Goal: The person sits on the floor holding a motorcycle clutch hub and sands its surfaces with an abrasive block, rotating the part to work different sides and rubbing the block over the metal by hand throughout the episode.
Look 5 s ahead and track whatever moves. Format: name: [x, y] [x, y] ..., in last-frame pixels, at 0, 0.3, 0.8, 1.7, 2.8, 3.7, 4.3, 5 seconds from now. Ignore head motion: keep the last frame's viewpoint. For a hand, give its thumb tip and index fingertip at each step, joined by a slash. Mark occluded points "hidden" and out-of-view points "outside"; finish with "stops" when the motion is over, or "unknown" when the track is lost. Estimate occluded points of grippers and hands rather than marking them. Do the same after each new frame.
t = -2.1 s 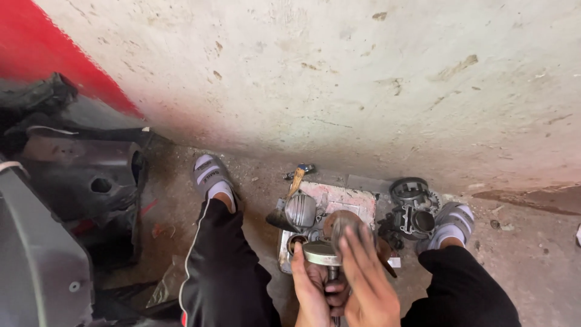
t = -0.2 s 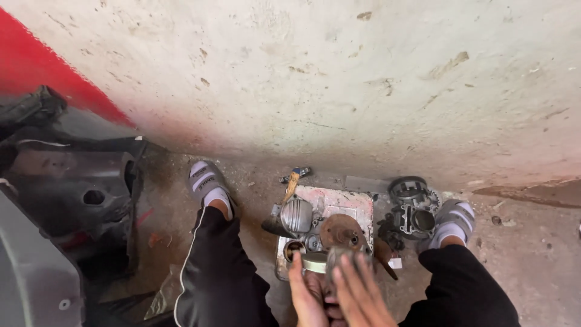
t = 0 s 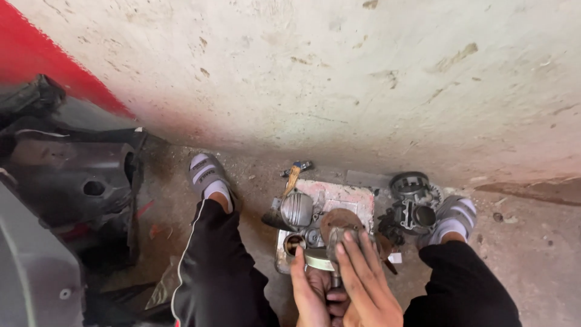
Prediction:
steel clutch hub with shaft: [320, 261] [322, 260] [313, 250] [305, 253] [318, 254] [321, 254] [314, 255] [319, 257]
reddish-brown sandpaper piece: [345, 242] [347, 242] [339, 254] [332, 256] [343, 240] [348, 235] [344, 245] [348, 242]
left hand: [296, 249]/[349, 248] [298, 246]/[345, 252] [293, 242]/[337, 256] [286, 248]/[330, 250] [297, 244]/[333, 265] [296, 243]/[339, 261] [291, 244]/[334, 259] [292, 245]/[340, 255]
right hand: [343, 289]/[339, 254] [349, 285]/[343, 251] [342, 293]/[336, 261] [336, 293]/[326, 260] [345, 283]/[337, 250] [357, 281]/[345, 239] [340, 294]/[338, 257] [344, 283]/[341, 249]

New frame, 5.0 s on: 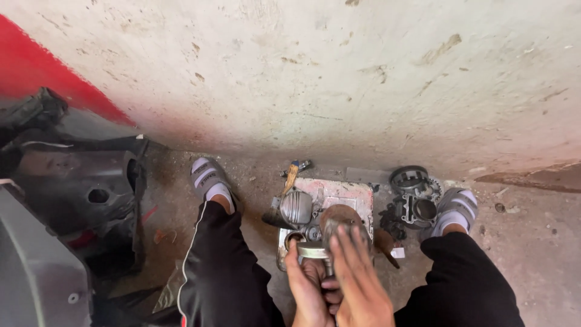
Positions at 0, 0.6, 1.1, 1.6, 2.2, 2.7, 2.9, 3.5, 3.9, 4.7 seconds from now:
reddish-brown sandpaper piece: [342, 234] [348, 226] [335, 247] [339, 243] [343, 233] [343, 232] [337, 251] [336, 249] [340, 248] [337, 227]
left hand: [288, 240]/[336, 249] [295, 242]/[340, 252] [294, 245]/[332, 239] [292, 242]/[335, 243] [294, 240]/[344, 249] [294, 246]/[347, 247] [289, 245]/[335, 245] [289, 242]/[328, 260] [293, 240]/[342, 256] [292, 244]/[335, 247]
right hand: [340, 276]/[335, 242] [354, 275]/[342, 232] [337, 289]/[333, 252] [339, 285]/[333, 248] [344, 280]/[338, 242] [350, 276]/[341, 235] [337, 289]/[334, 255] [331, 293]/[327, 261] [338, 284]/[334, 252] [346, 277]/[333, 238]

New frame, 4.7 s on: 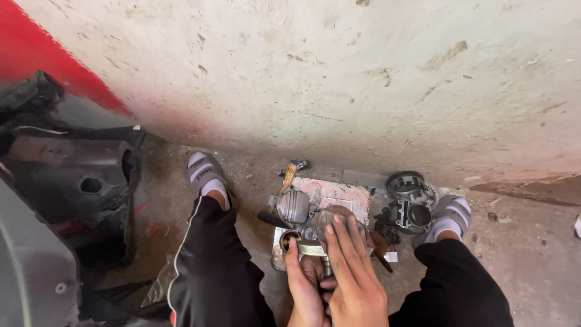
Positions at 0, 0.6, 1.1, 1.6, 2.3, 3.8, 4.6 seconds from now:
reddish-brown sandpaper piece: [336, 224] [341, 227] [337, 245] [339, 231] [330, 241] [335, 226] [330, 244]
right hand: [343, 273]/[332, 234] [349, 277]/[337, 236] [334, 285]/[332, 252] [340, 280]/[334, 241] [328, 284]/[325, 246] [342, 271]/[331, 234] [328, 288]/[323, 255]

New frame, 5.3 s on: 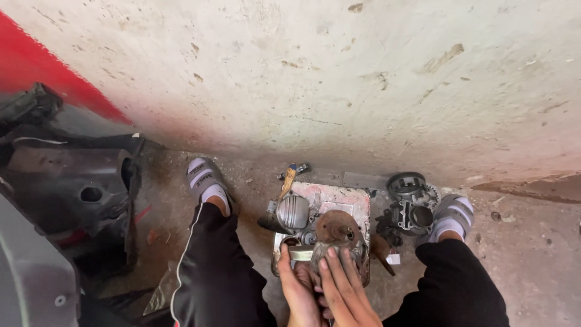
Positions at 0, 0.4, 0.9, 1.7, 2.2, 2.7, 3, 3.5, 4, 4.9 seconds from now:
steel clutch hub with shaft: [302, 253] [314, 264] [304, 259] [314, 261] [305, 255] [311, 259] [312, 259] [300, 259] [307, 258] [310, 266]
reddish-brown sandpaper piece: [330, 253] [339, 246] [332, 257] [339, 239] [335, 255] [335, 236] [337, 235] [329, 258] [331, 239] [333, 242]
right hand: [330, 293]/[326, 261] [341, 289]/[334, 251] [330, 298]/[326, 263] [343, 283]/[331, 244] [333, 295]/[327, 261] [343, 289]/[330, 245] [340, 292]/[331, 245] [326, 296]/[321, 263] [333, 282]/[325, 250] [339, 290]/[324, 249]

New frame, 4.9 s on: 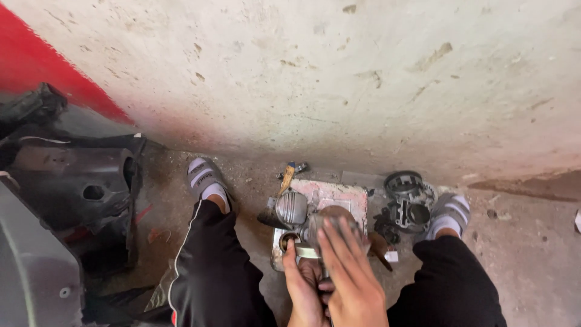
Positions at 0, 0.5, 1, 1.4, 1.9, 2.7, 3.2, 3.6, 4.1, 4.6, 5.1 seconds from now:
steel clutch hub with shaft: [309, 253] [299, 245] [306, 249] [310, 248] [308, 246] [319, 249] [305, 248] [311, 249] [303, 243] [307, 248] [302, 248]
reddish-brown sandpaper piece: [330, 227] [326, 243] [330, 225] [337, 226] [336, 238] [344, 226] [335, 240] [335, 227] [332, 242] [332, 230] [328, 233]
left hand: [286, 241]/[327, 243] [282, 240]/[326, 241] [284, 239]/[329, 235] [289, 238]/[329, 239] [289, 237]/[335, 244] [294, 239]/[339, 252] [289, 241]/[332, 248] [293, 240]/[335, 240] [288, 238]/[330, 244] [288, 239]/[333, 244] [285, 238]/[337, 242]
right hand: [337, 274]/[322, 234] [328, 283]/[318, 249] [335, 272]/[322, 234] [338, 268]/[328, 236] [347, 280]/[331, 241] [345, 267]/[338, 235] [344, 276]/[330, 246] [339, 273]/[327, 237] [337, 278]/[327, 247] [339, 273]/[324, 238] [339, 269]/[323, 239]

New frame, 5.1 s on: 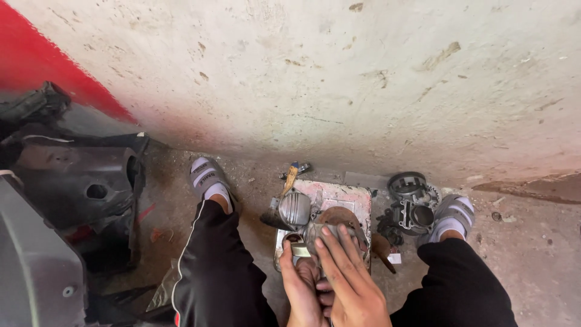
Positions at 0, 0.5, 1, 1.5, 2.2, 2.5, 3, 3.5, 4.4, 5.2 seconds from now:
steel clutch hub with shaft: [301, 251] [276, 260] [325, 173] [360, 163] [367, 173] [358, 157] [356, 154] [352, 157] [351, 142] [347, 133]
reddish-brown sandpaper piece: [327, 236] [295, 256] [374, 166] [377, 181] [379, 188] [376, 189] [377, 168] [381, 177] [385, 159] [400, 160]
left hand: [284, 241]/[336, 245] [252, 244]/[303, 279] [283, 138]/[318, 199] [333, 137]/[349, 172] [350, 141]/[358, 179] [334, 121]/[349, 173] [328, 125]/[350, 172] [352, 149]/[354, 184] [320, 116]/[353, 156] [316, 111]/[346, 147]
right hand: [339, 272]/[322, 241] [348, 280]/[295, 257] [385, 178]/[376, 155] [394, 167]/[374, 165] [380, 163]/[360, 168] [386, 166]/[367, 164] [391, 162]/[378, 158] [395, 159]/[375, 163] [404, 152]/[390, 147] [421, 156]/[403, 145]

